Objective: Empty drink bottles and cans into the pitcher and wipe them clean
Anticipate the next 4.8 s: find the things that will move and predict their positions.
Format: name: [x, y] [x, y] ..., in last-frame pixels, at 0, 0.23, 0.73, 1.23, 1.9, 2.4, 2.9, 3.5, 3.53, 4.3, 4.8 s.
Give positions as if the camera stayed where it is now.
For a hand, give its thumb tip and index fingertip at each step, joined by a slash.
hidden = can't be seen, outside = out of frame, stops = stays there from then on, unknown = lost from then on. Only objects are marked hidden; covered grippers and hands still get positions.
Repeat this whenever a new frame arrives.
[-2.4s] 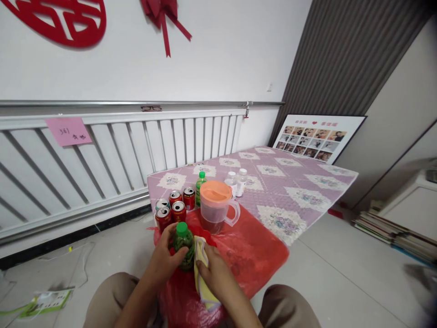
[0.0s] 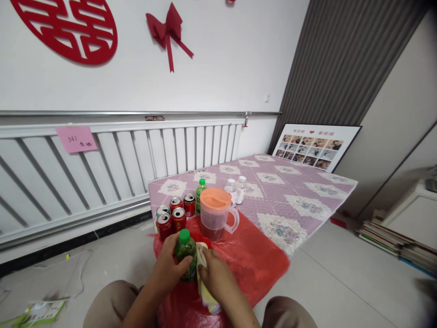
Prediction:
yellow cleaning cloth: [204, 278] [203, 259] [205, 279] [200, 257] [201, 255] [202, 275] [202, 257] [202, 255] [202, 255] [199, 264] [198, 259]
right hand: [205, 267]/[198, 250] [204, 252]/[197, 233] [205, 266]/[198, 254] [199, 245]/[194, 228] [200, 246]/[194, 228] [201, 264]/[193, 248] [200, 246]/[193, 230] [200, 243]/[193, 227] [199, 242]/[193, 226] [200, 256]/[194, 234] [200, 253]/[189, 230]

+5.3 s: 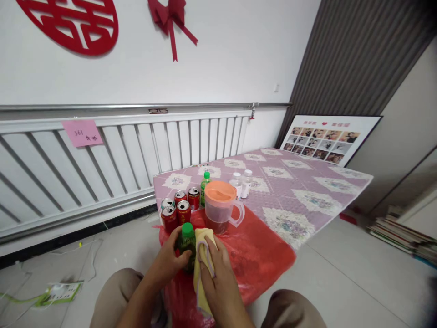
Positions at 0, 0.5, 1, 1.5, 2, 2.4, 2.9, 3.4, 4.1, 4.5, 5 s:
yellow cleaning cloth: [203, 268] [203, 272] [201, 273] [202, 257] [204, 266] [203, 266] [203, 258] [203, 273] [204, 270] [201, 246] [206, 268]
right hand: [205, 262]/[203, 238] [205, 258]/[206, 236] [201, 261]/[204, 239] [202, 250]/[203, 226] [204, 256]/[203, 235] [203, 257]/[200, 236] [204, 251]/[201, 228] [204, 265]/[199, 244] [204, 260]/[200, 243] [201, 240]/[196, 218] [205, 258]/[199, 240]

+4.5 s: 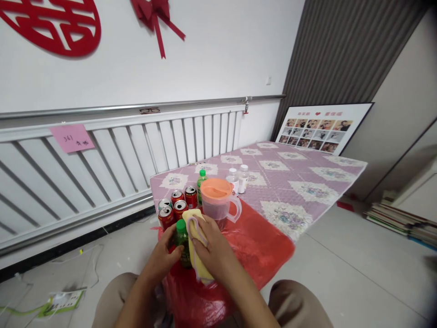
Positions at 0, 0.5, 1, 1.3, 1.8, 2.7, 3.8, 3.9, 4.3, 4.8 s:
yellow cleaning cloth: [197, 245] [205, 266] [197, 248] [204, 262] [204, 237] [203, 239] [204, 244] [204, 237] [207, 248] [204, 233]
left hand: [183, 246]/[182, 223] [185, 245]/[180, 224] [185, 242]/[182, 222] [185, 242]/[184, 223] [186, 243]/[181, 222] [187, 243]/[181, 220] [192, 238]/[185, 223] [192, 239]/[185, 221] [190, 244]/[183, 222] [193, 238]/[188, 222]
right hand: [197, 239]/[191, 217] [204, 256]/[198, 239] [198, 240]/[195, 221] [203, 251]/[198, 234] [201, 232]/[190, 220] [201, 233]/[192, 220] [202, 237]/[194, 223] [204, 234]/[198, 217] [203, 238]/[194, 226] [205, 236]/[199, 218]

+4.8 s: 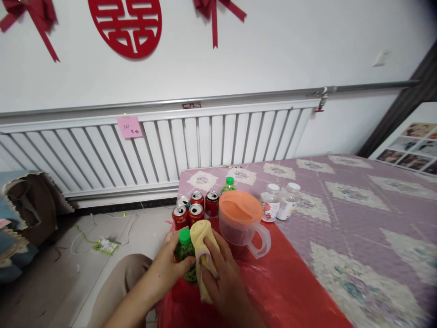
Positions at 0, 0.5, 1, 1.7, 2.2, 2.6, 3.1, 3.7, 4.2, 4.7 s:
yellow cleaning cloth: [204, 257] [209, 277] [206, 256] [208, 255] [209, 277] [211, 266] [210, 275] [210, 275] [209, 262] [210, 277]
right hand: [206, 260]/[203, 236] [208, 264]/[199, 245] [208, 259]/[206, 235] [210, 258]/[206, 235] [208, 262]/[201, 244] [211, 258]/[211, 234] [209, 261]/[205, 240] [209, 259]/[204, 240] [210, 258]/[208, 234] [208, 263]/[202, 243]

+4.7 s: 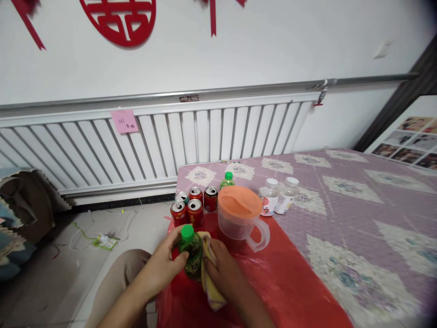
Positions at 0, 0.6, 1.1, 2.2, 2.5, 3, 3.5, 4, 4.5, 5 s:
yellow cleaning cloth: [210, 271] [211, 261] [210, 254] [210, 271] [211, 267] [208, 275] [209, 274] [210, 272] [212, 265] [211, 260]
right hand: [208, 257]/[201, 238] [210, 256]/[206, 231] [209, 255]/[205, 234] [209, 259]/[204, 241] [211, 259]/[209, 235] [207, 263]/[204, 242] [208, 261]/[205, 240] [208, 262]/[205, 238] [211, 259]/[207, 234] [212, 258]/[209, 233]

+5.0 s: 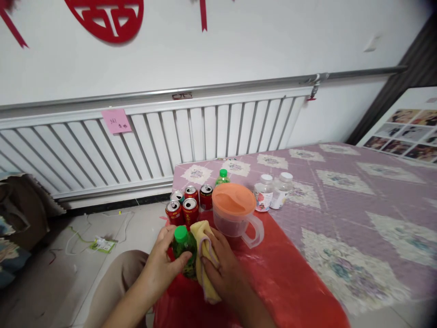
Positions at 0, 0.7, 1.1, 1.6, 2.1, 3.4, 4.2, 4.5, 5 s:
yellow cleaning cloth: [206, 259] [209, 272] [208, 259] [208, 269] [208, 263] [211, 283] stops
left hand: [187, 250]/[186, 230] [187, 257]/[188, 229] [188, 256]/[189, 229] [188, 255]/[186, 227] [188, 259]/[184, 221] [192, 247]/[182, 228] [188, 246]/[178, 224] [182, 250]/[184, 223] [188, 246]/[184, 222]
right hand: [207, 256]/[203, 231] [208, 259]/[199, 239] [211, 257]/[206, 231] [207, 259]/[200, 238] [208, 256]/[202, 233] [207, 266]/[200, 248] [206, 267]/[201, 246] stops

